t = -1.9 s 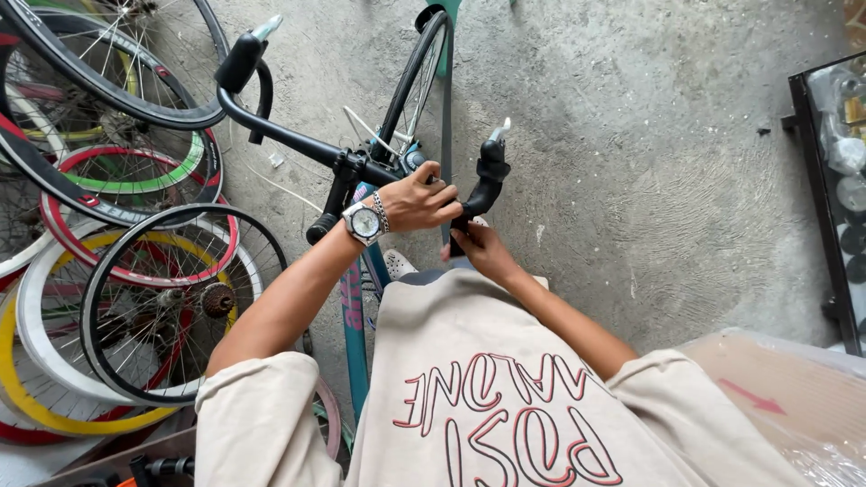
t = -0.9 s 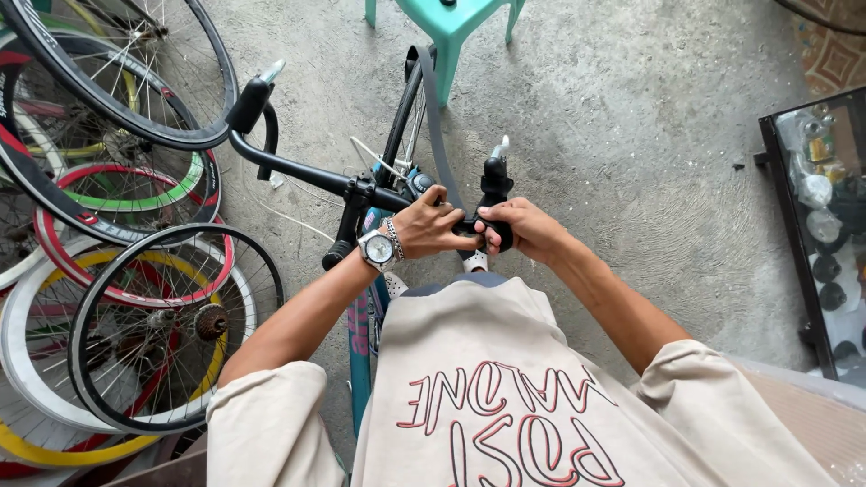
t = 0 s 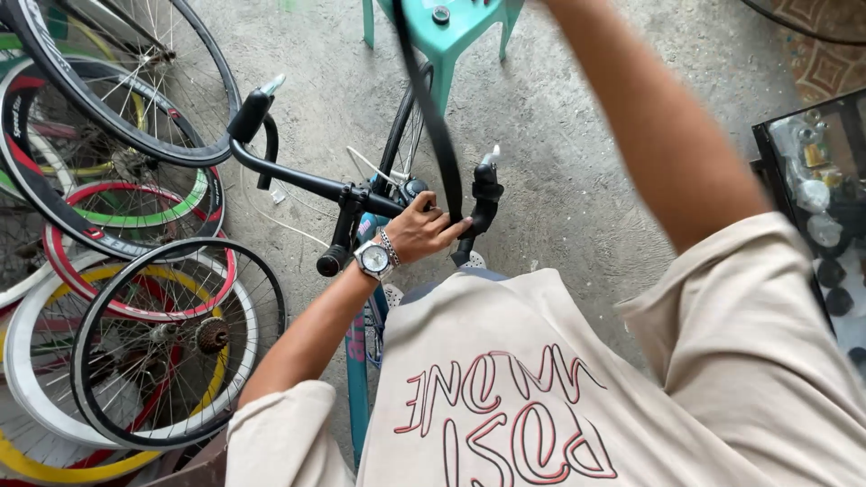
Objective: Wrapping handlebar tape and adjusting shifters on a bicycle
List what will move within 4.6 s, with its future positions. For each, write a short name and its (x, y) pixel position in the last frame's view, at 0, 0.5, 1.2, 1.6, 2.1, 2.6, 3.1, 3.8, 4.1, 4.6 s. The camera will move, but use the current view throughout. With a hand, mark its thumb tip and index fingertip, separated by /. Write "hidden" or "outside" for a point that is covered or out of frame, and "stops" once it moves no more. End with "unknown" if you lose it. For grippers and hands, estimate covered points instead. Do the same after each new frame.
black handlebar tape strip: (430, 115) (422, 167) (430, 181) stops
right hand: (438, 30)/(443, 48) (465, 268)/(464, 230) (473, 239)/(473, 243) (472, 239)/(495, 173) (473, 237)/(494, 199) (471, 234)/(490, 204) (473, 238)/(480, 201) (504, 225)/(510, 190) (489, 184)/(477, 177) (511, 196)/(502, 198)

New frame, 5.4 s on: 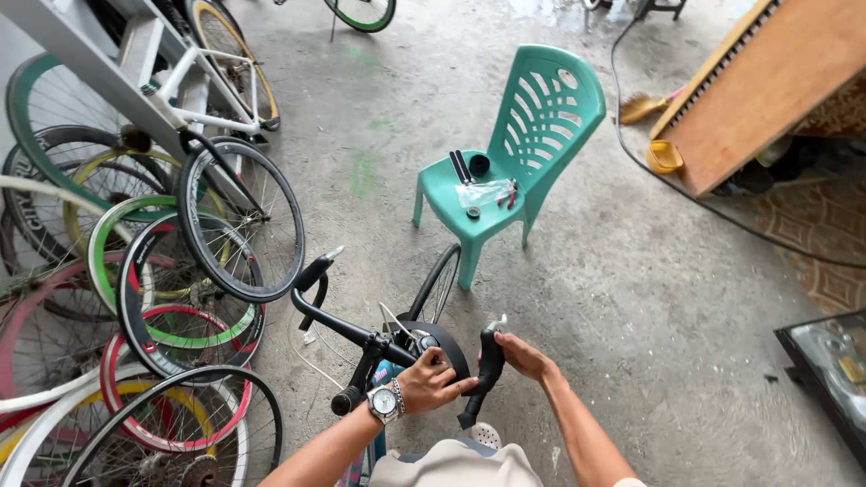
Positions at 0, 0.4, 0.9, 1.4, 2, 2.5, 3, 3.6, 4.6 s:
black handlebar tape strip: (445, 340) (446, 340) (445, 338) (442, 339) (442, 357) (446, 364) (442, 381) (433, 473) (419, 436)
left hand: (459, 383)/(479, 377) (457, 383)/(478, 376) (459, 380)/(479, 372) (458, 382)/(474, 376) (453, 381)/(467, 377) (442, 379)/(453, 368) (438, 379)/(450, 366) (436, 383)/(451, 371) (422, 385)/(429, 367)
right hand: (494, 334)/(477, 354) (499, 335)/(468, 355) (515, 362)/(517, 379) (446, 377)/(449, 344) (430, 366)/(435, 352) (447, 376)/(440, 366) (437, 383)/(430, 378) (446, 434)/(439, 429) (419, 399)/(413, 423)

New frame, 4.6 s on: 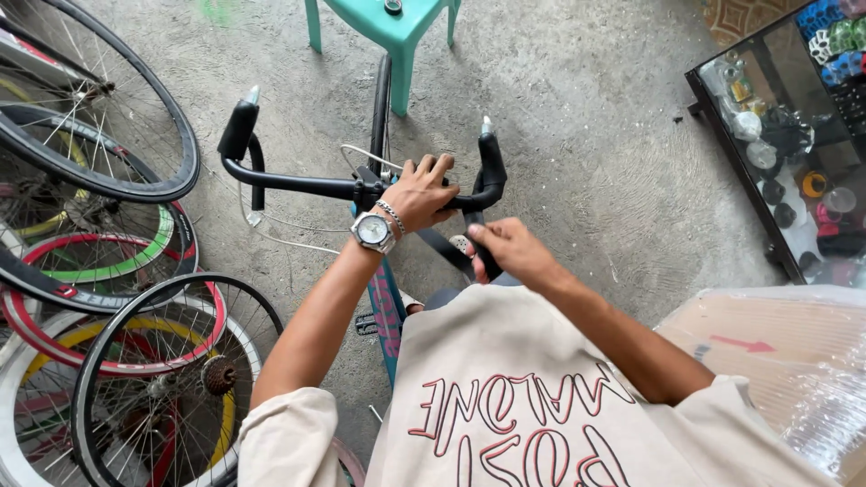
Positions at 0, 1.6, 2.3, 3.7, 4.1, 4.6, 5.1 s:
teal bicycle with black drop handlebar: (367, 198) (361, 194) (359, 195) (353, 194) (354, 192) (356, 196) (344, 199)
black handlebar tape strip: (480, 257) hidden (442, 218) (439, 224) (443, 241) (457, 239) (476, 130)
left hand: (447, 213)/(449, 192) (448, 203)/(459, 181) (439, 214)/(449, 187) (411, 203)/(439, 171) (422, 193)/(436, 172) (425, 193)/(443, 173) (409, 200)/(438, 163)

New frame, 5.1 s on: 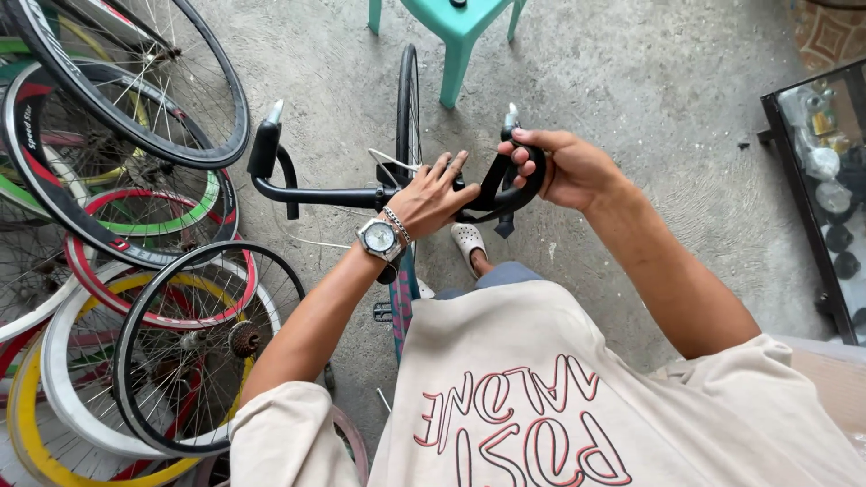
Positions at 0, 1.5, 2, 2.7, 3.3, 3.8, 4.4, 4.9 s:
black handlebar tape strip: (530, 162) (471, 170) (468, 184) (449, 227) (462, 279) (518, 225) (515, 215) (516, 200)
left hand: (450, 213)/(485, 182) (470, 215)/(485, 196) (469, 215)/(488, 198) (448, 224)/(444, 166) (449, 214)/(457, 160) (449, 222)/(446, 175) (405, 177)/(414, 162) (402, 175)/(411, 151)
right hand: (516, 129)/(507, 144) (472, 173)/(468, 159) (461, 180)/(461, 185) (446, 208)/(451, 211) (463, 242)/(466, 257) (493, 189)/(494, 205) (489, 174)/(493, 190) (490, 158)/(490, 175)

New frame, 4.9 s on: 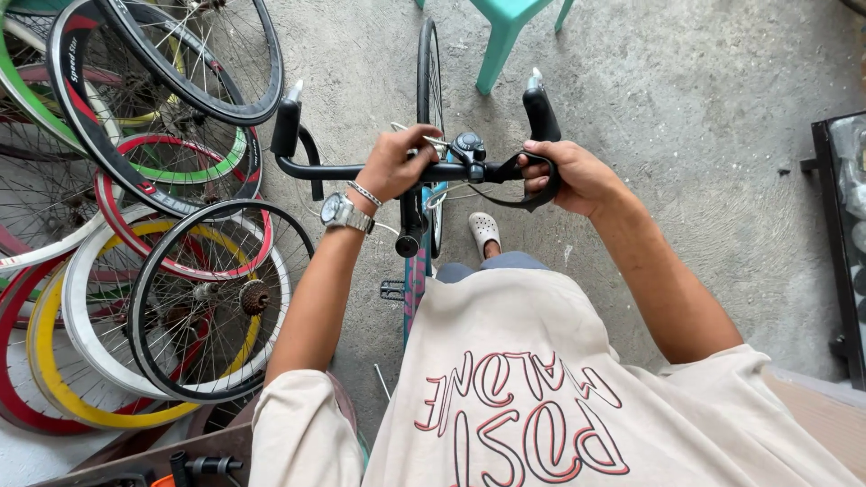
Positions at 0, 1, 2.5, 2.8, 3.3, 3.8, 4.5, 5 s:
teal bicycle with black drop handlebar: (410, 187) (403, 187) (409, 191) (406, 181) (411, 177) (409, 185) (400, 185) (388, 193)
black handlebar tape strip: (544, 192) (541, 179) (472, 124) (450, 112) (457, 105) (455, 121) (406, 130) (448, 189)
left hand: (431, 152)/(444, 129) (480, 179)/(461, 111) (481, 186)/(458, 159) (483, 180)/(458, 153) (486, 178)/(462, 152) (484, 180)/(461, 152) (444, 191)/(450, 155) (432, 194)/(408, 161)
right hand: (524, 146)/(521, 163) (515, 142)/(510, 158) (487, 149)/(501, 111) (471, 147)/(475, 129) (462, 158)/(465, 137) (462, 128)/(468, 130) (454, 175)/(449, 168) (451, 171)/(442, 181)

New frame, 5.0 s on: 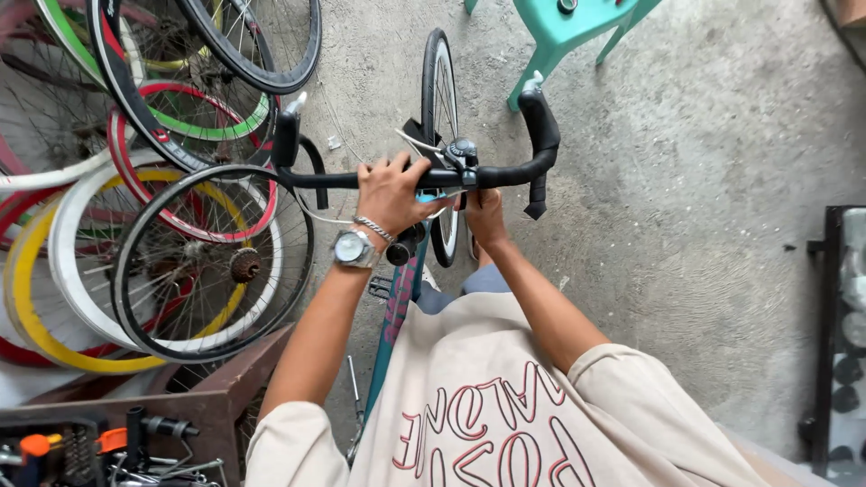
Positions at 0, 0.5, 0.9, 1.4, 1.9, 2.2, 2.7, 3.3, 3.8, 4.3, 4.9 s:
teal bicycle with black drop handlebar: (403, 192) (408, 190) (408, 187) (417, 181) (431, 195) (423, 191) (440, 188) (449, 179) (442, 190) (442, 184) (448, 177)
black handlebar tape strip: (463, 200) (465, 205) (451, 200) (462, 212) (508, 97) (526, 90) (389, 80) (454, 113) (437, 131) (458, 150) (477, 147)
left hand: (448, 203)/(430, 165) (448, 186)/(438, 160) (444, 184)/(436, 158) (456, 190)/(456, 166) (477, 204)/(470, 185) (475, 200)/(460, 187) (493, 194)/(497, 179) (498, 186)/(502, 165) (485, 196)/(492, 170) (488, 188)/(495, 176) (489, 177)/(503, 179)
right hand: (470, 182)/(459, 190) (460, 195)/(455, 207) (445, 194)/(437, 202) (439, 188)/(442, 206) (468, 43)/(468, 48) (470, 29)/(468, 37) (409, 87)/(418, 116) (505, 213)/(496, 228) (468, 202)/(468, 184) (469, 203)/(476, 178) (496, 154)/(496, 155)

